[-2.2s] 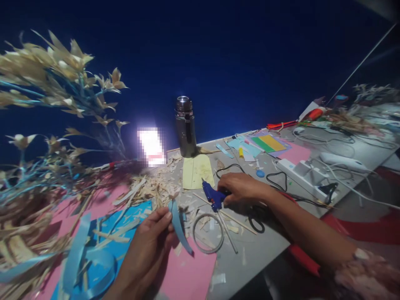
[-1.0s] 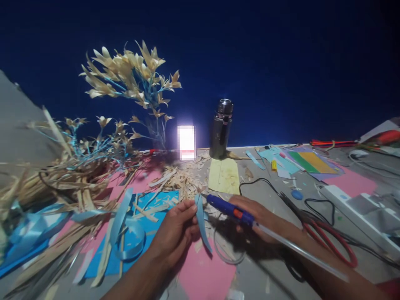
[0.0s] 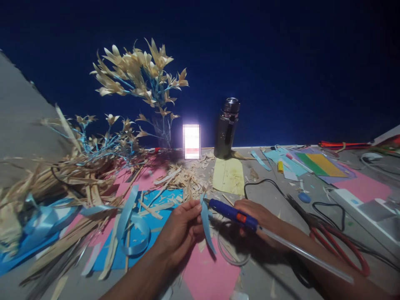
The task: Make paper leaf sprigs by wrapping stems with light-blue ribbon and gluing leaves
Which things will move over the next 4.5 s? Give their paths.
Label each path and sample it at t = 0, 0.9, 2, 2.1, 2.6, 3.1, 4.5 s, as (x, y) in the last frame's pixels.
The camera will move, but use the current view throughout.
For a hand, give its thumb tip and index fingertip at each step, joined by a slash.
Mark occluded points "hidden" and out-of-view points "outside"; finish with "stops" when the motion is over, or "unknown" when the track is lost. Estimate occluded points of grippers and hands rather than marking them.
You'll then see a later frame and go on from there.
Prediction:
blue hot glue gun: (234, 216) (236, 211) (235, 210) (237, 211) (246, 199) (251, 199) (251, 199)
flower stem with light-blue ribbon: (204, 212) (204, 211) (205, 211) (205, 211) (209, 216) (211, 220) (206, 211)
left hand: (207, 206)/(201, 212) (208, 207)/(201, 213) (208, 206)/(202, 215) (208, 206)/(202, 213) (214, 211)/(208, 216) (215, 215)/(212, 216) (205, 211)/(208, 210)
right hand: (239, 226)/(241, 230) (233, 224)/(241, 226) (236, 222)/(243, 227) (238, 225)/(243, 227) (258, 204)/(250, 200) (213, 210)/(215, 209) (206, 208)/(207, 207)

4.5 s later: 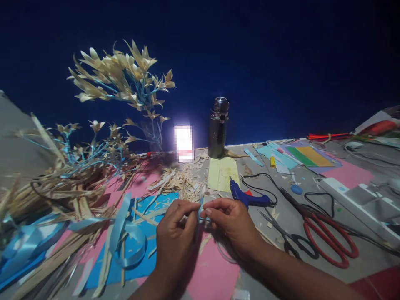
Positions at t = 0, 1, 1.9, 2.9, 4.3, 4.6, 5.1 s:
flower stem with light-blue ribbon: (202, 213) (208, 221) (204, 220) (209, 225) (211, 226) (213, 226) (210, 221)
left hand: (200, 214)/(204, 212) (197, 207)/(202, 214) (204, 209)/(201, 219) (209, 215)/(204, 229) (212, 220)/(205, 224) (213, 223)/(207, 224) (212, 217)/(206, 223)
right hand: (201, 211)/(203, 209) (208, 210)/(211, 213) (216, 197)/(221, 208) (205, 214)/(207, 215) (209, 212)/(211, 216) stops

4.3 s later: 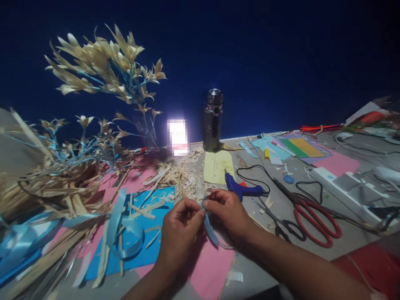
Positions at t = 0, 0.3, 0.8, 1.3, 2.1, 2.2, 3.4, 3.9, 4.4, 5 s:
flower stem with light-blue ribbon: (206, 217) (208, 217) (205, 212) (208, 210) (207, 215) (208, 215) (205, 209) (204, 208) (201, 208) (204, 211)
left hand: (207, 211)/(200, 214) (208, 213)/(202, 215) (206, 208)/(201, 214) (211, 213)/(203, 220) (209, 213)/(203, 222) (209, 211)/(203, 220) (212, 212)/(204, 221) (203, 204)/(199, 209) (190, 203)/(189, 213) (203, 205)/(198, 215)

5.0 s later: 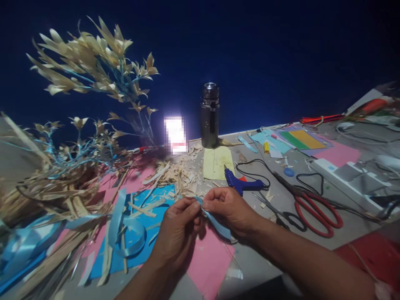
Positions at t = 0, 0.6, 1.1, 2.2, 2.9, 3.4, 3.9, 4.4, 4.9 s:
blue hot glue gun: (238, 183) (238, 183) (234, 181) (232, 186) (232, 189) (231, 190) (235, 189) (240, 182) (241, 182)
flower stem with light-blue ribbon: (203, 208) (200, 208) (202, 206) (197, 200) (199, 202) (200, 203) (199, 202) (202, 203) (202, 205)
left hand: (202, 202)/(197, 212) (199, 199)/(195, 204) (197, 197)/(192, 203) (191, 194)/(187, 199) (194, 197)/(190, 201) (194, 197)/(190, 201) (193, 195)/(188, 203) (194, 197)/(189, 203) (197, 200)/(194, 205)
right hand: (200, 207)/(206, 207) (199, 216)/(204, 214) (241, 186)/(236, 186) (241, 195)/(227, 197) unknown

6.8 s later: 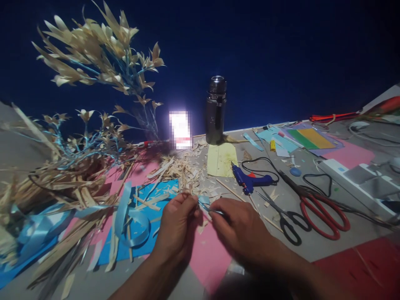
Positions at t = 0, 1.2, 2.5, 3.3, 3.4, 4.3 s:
flower stem with light-blue ribbon: (204, 204) (210, 197) (204, 204) (215, 212) (215, 212) (223, 217)
left hand: (201, 195)/(192, 204) (201, 194)/(200, 218) (212, 208)/(201, 216) (220, 215)/(211, 216) (221, 215)/(213, 216) (229, 226)/(223, 221)
right hand: (214, 213)/(212, 222) (222, 202)/(222, 201) (210, 214)/(203, 220) (221, 195)/(216, 194) (219, 196)/(213, 196) (226, 196)/(223, 194)

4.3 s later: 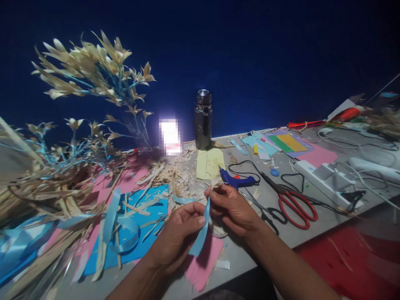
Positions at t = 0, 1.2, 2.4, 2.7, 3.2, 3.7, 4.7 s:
blue hot glue gun: (233, 180) (232, 180) (224, 200) (225, 201) (226, 192) (223, 180) (223, 180)
flower stem with light-blue ribbon: (207, 213) (194, 197) (190, 196) (190, 196) (190, 196) (199, 201) (207, 210)
left hand: (211, 220)/(208, 218) (196, 203)/(193, 203) (192, 200)/(190, 204) (192, 201)/(190, 204) (193, 202)/(189, 204) (198, 204)/(195, 205) (208, 218)/(204, 218)
right hand: (209, 195)/(208, 194) (243, 179)/(236, 173) (224, 199)/(230, 205) (223, 199)/(232, 206) (229, 192)/(233, 198) (224, 189)/(223, 190) (213, 192)/(215, 193)

